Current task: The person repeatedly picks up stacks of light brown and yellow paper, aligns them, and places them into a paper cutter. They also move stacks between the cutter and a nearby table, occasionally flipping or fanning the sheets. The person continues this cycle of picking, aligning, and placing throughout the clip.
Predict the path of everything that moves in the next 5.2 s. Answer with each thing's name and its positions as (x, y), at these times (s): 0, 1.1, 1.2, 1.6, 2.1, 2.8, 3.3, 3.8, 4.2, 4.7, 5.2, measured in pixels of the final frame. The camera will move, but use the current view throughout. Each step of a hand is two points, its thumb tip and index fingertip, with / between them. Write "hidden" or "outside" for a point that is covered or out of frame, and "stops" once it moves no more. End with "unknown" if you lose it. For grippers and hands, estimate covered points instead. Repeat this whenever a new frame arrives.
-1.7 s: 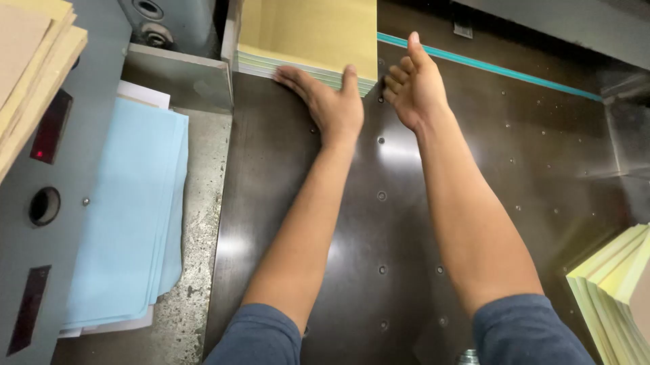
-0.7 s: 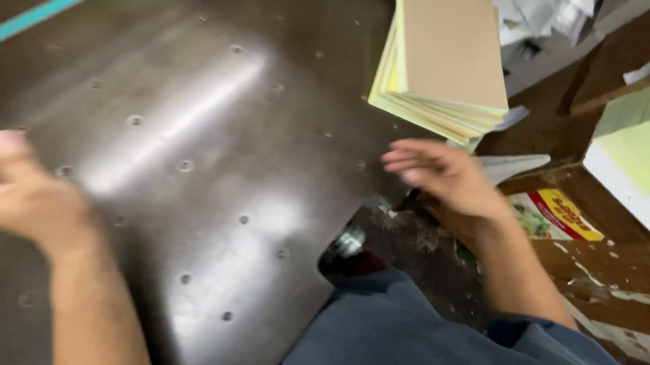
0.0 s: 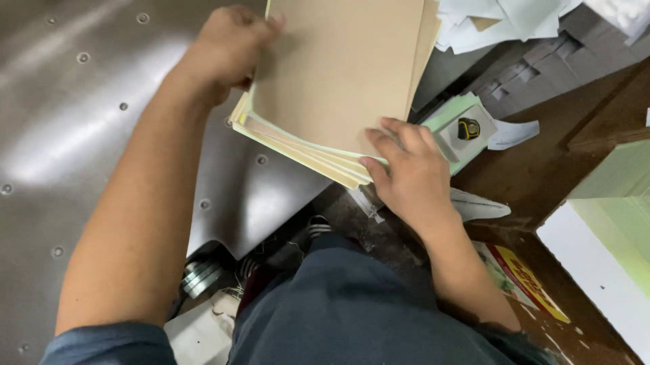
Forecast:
thin bundle of yellow-green paper with brown cover: (335, 71) (336, 70) (328, 69) (98, 252) (129, 245) (94, 362) outside outside (25, 313) (92, 285) (33, 298)
left hand: (276, 38)/(263, 63) (282, 50)/(279, 31) (265, 53)/(264, 27) (57, 227)/(75, 189) outside outside outside outside outside outside outside
right hand: (364, 163)/(370, 137) (387, 146)/(393, 135) (383, 156)/(392, 131) (71, 250)/outside (100, 227)/(92, 212) outside outside outside outside (20, 280)/outside outside

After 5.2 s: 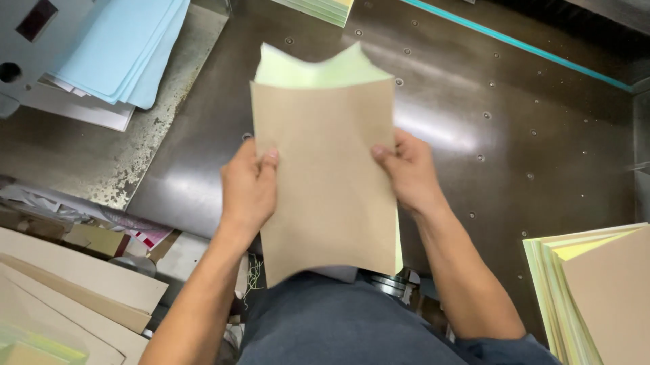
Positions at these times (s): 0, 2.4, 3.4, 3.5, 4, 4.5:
thin bundle of yellow-green paper with brown cover: (325, 172) (320, 189) (366, 169) (367, 176) (371, 193) (368, 211)
left hand: (274, 156)/(272, 151) (241, 189)/(231, 178) (248, 197)/(247, 177) (252, 202)/(247, 180) (264, 219)/(254, 190) (267, 232)/(253, 196)
right hand: (371, 154)/(363, 136) (397, 172)/(390, 163) (416, 189)/(428, 172) (420, 188)/(437, 165) (420, 193)/(438, 167) (415, 206)/(431, 183)

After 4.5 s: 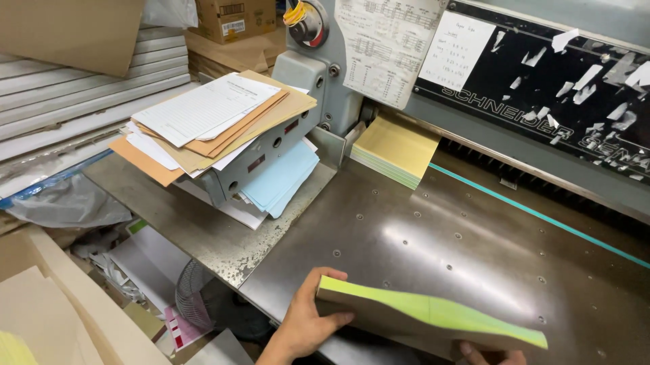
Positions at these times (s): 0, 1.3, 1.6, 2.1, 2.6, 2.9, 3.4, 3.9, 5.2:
thin bundle of yellow-green paper with brown cover: (427, 322) (423, 299) (419, 308) (401, 326) (393, 316) (423, 273) (433, 283) (424, 283) (386, 362)
left hand: (349, 309)/(344, 277) (348, 293)/(339, 267) (349, 308)/(342, 282) outside (371, 275)/(371, 261) (383, 266)/(378, 252) (388, 292)/(375, 262) (371, 296)/(367, 279) outside/(327, 355)
right hand: (469, 338)/(484, 317) (468, 336)/(474, 326) (465, 351)/(468, 339) (443, 292)/(444, 276) (451, 288)/(446, 263) (485, 287)/(487, 271) (481, 308)/(495, 294) (463, 328)/(466, 313) (445, 340)/(438, 328)

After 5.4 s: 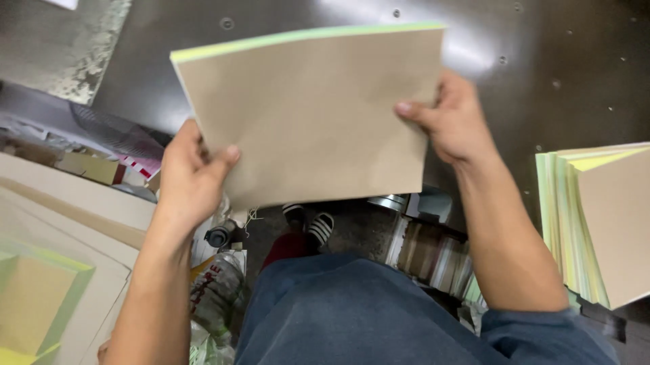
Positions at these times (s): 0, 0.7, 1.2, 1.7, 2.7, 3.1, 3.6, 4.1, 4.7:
thin bundle of yellow-green paper with brown cover: (315, 117) (365, 85) (370, 93) (338, 142) (318, 135) outside outside outside hidden
left hand: (236, 148)/(228, 123) (260, 121)/(247, 93) (260, 118)/(255, 94) (246, 170)/(197, 155) (273, 195)/(260, 157) outside outside outside outside
right hand: (394, 110)/(393, 83) (436, 121)/(455, 101) (437, 145)/(440, 124) (395, 190)/(392, 175) (402, 193)/(394, 169) (391, 31)/(390, 9) outside outside outside

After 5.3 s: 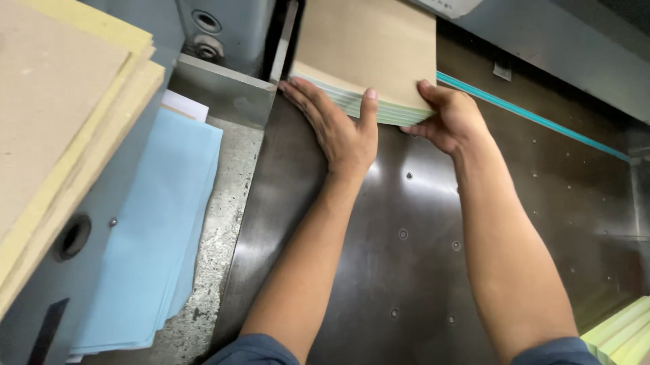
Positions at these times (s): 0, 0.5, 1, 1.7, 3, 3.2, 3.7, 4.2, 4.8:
thick squared stack of yellow-green paper: (364, 61) (355, 57) (426, 109) (501, 201) (507, 141) (508, 142) (509, 144) (516, 143) (524, 164)
left hand: (371, 89)/(288, 77) (357, 85)/(284, 76) (394, 170)/(366, 139) (438, 206)/(453, 183) (404, 182)/(400, 170) (406, 184)/(402, 171) (407, 184)/(403, 172) (409, 180)/(405, 169) (461, 183)/(441, 169)
right hand: (424, 77)/(408, 80) (418, 72)/(403, 79) (492, 157)/(473, 154) (543, 278)/(519, 261) (476, 156)/(468, 155) (477, 155)/(468, 155) (479, 153)/(470, 155) (487, 174)/(481, 173) (539, 223)/(521, 219)

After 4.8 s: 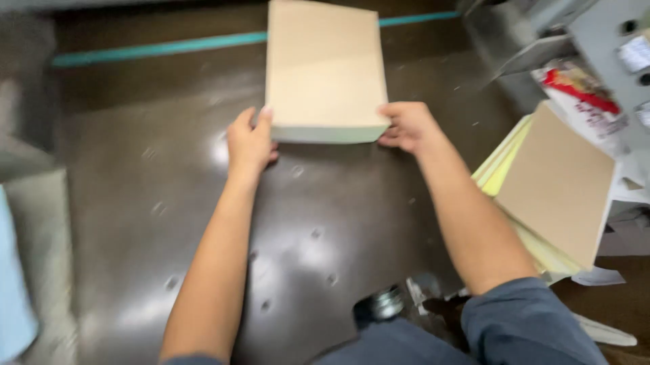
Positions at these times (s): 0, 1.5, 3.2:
thick squared stack of yellow-green paper: (327, 73) (307, 41) (300, 40)
left hand: (265, 118)/(257, 116) (295, 43)/(287, 53) (309, 85)/(311, 55)
right hand: (378, 112)/(373, 118) (345, 31)/(333, 28) (397, 246)/(397, 224)

